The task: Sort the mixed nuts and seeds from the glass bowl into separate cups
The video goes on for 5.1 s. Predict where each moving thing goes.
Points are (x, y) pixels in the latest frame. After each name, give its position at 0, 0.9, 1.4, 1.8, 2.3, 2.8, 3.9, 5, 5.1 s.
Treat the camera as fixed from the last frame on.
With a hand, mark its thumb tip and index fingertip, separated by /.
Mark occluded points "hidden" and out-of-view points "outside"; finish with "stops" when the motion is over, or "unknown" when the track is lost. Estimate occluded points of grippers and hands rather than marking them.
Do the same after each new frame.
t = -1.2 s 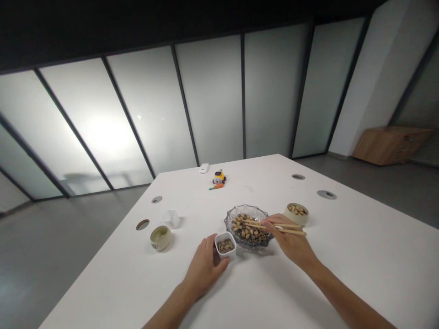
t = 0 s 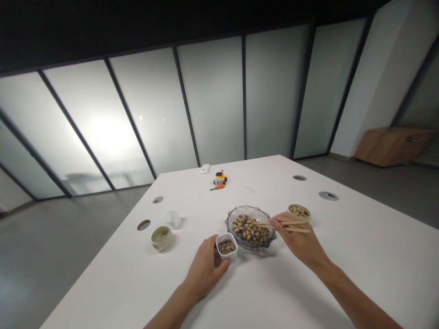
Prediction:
pair of wooden chopsticks: (281, 226) (297, 221) (288, 226) (294, 223) (288, 228) (282, 229) (282, 229) (285, 228) (287, 226)
right hand: (271, 219)/(269, 227) (286, 212)/(283, 222) (275, 219)/(276, 231) (281, 214)/(279, 222) (276, 220)/(273, 228) (270, 224)/(269, 232) (270, 224)/(269, 232) (272, 222)/(271, 229) (276, 219)/(274, 225)

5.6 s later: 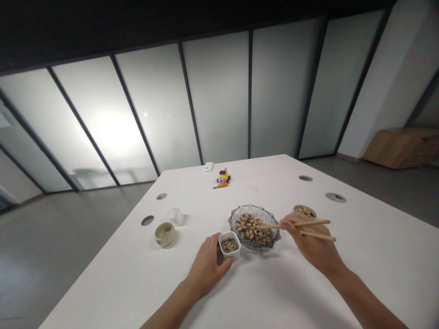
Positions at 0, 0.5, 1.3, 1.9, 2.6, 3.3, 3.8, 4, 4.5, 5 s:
pair of wooden chopsticks: (295, 228) (289, 228) (300, 223) (279, 234) (282, 234) (285, 228) (286, 227) (286, 227) (279, 234) (284, 230)
right hand: (281, 220)/(279, 230) (276, 222)/(276, 230) (291, 211)/(285, 220) (269, 226)/(266, 234) (275, 224)/(268, 231) (273, 221)/(272, 228) (275, 219)/(273, 227) (275, 218)/(274, 228) (272, 225)/(267, 231) (273, 224)/(272, 232)

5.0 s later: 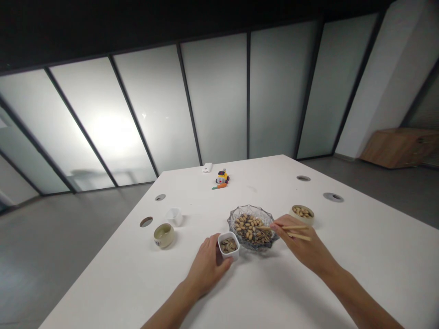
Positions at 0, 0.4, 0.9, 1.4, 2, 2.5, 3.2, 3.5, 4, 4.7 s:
pair of wooden chopsticks: (283, 230) (286, 229) (285, 231) (284, 232) (297, 229) (291, 229) (302, 224) (286, 237) (287, 230) (283, 233)
right hand: (271, 224)/(271, 232) (273, 223)/(273, 232) (272, 225)/(271, 232) (270, 227)/(269, 234) (284, 220)/(280, 229) (276, 222)/(277, 233) (290, 215)/(286, 221) (281, 226)/(273, 233) (278, 219)/(277, 230) (271, 224)/(270, 234)

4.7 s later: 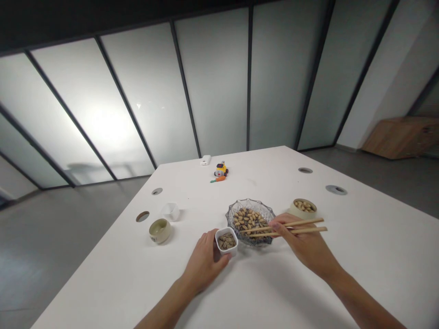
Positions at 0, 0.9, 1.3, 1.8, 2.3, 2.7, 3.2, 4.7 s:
pair of wooden chopsticks: (283, 229) (286, 229) (289, 226) (296, 222) (294, 227) (291, 226) (294, 225) (289, 232)
right hand: (271, 220)/(269, 230) (278, 218)/(272, 227) (276, 216)/(277, 229) (286, 210)/(281, 220) (283, 217)/(276, 224) (279, 217)/(279, 231) (285, 216)/(282, 229) (274, 226)/(275, 238)

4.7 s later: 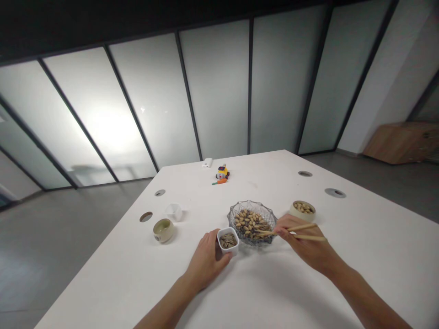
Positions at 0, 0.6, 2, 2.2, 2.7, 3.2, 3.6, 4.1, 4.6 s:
pair of wooden chopsticks: (288, 232) (299, 225) (295, 225) (286, 232) (288, 227) (296, 227) (292, 226) (288, 226) (299, 222)
right hand: (274, 226)/(275, 238) (290, 216)/(281, 225) (288, 215)/(279, 223) (278, 224)/(272, 231) (275, 220)/(276, 232) (284, 218)/(278, 225) (279, 221)/(278, 229) (276, 223)/(275, 231) (288, 213)/(283, 219)

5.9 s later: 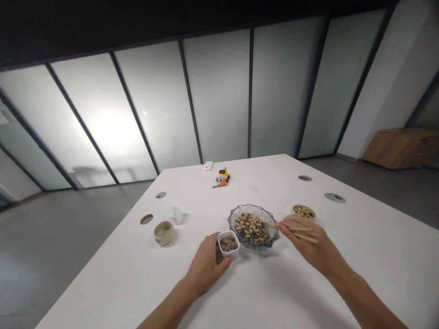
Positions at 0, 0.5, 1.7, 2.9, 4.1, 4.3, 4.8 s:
pair of wooden chopsticks: (290, 230) (289, 231) (288, 231) (284, 231) (298, 224) (291, 227) (299, 225)
right hand: (278, 227)/(277, 234) (277, 228)/(276, 235) (272, 226)/(271, 230) (272, 226)/(270, 231) (290, 215)/(287, 226) (282, 220)/(279, 228) (287, 215)/(284, 224)

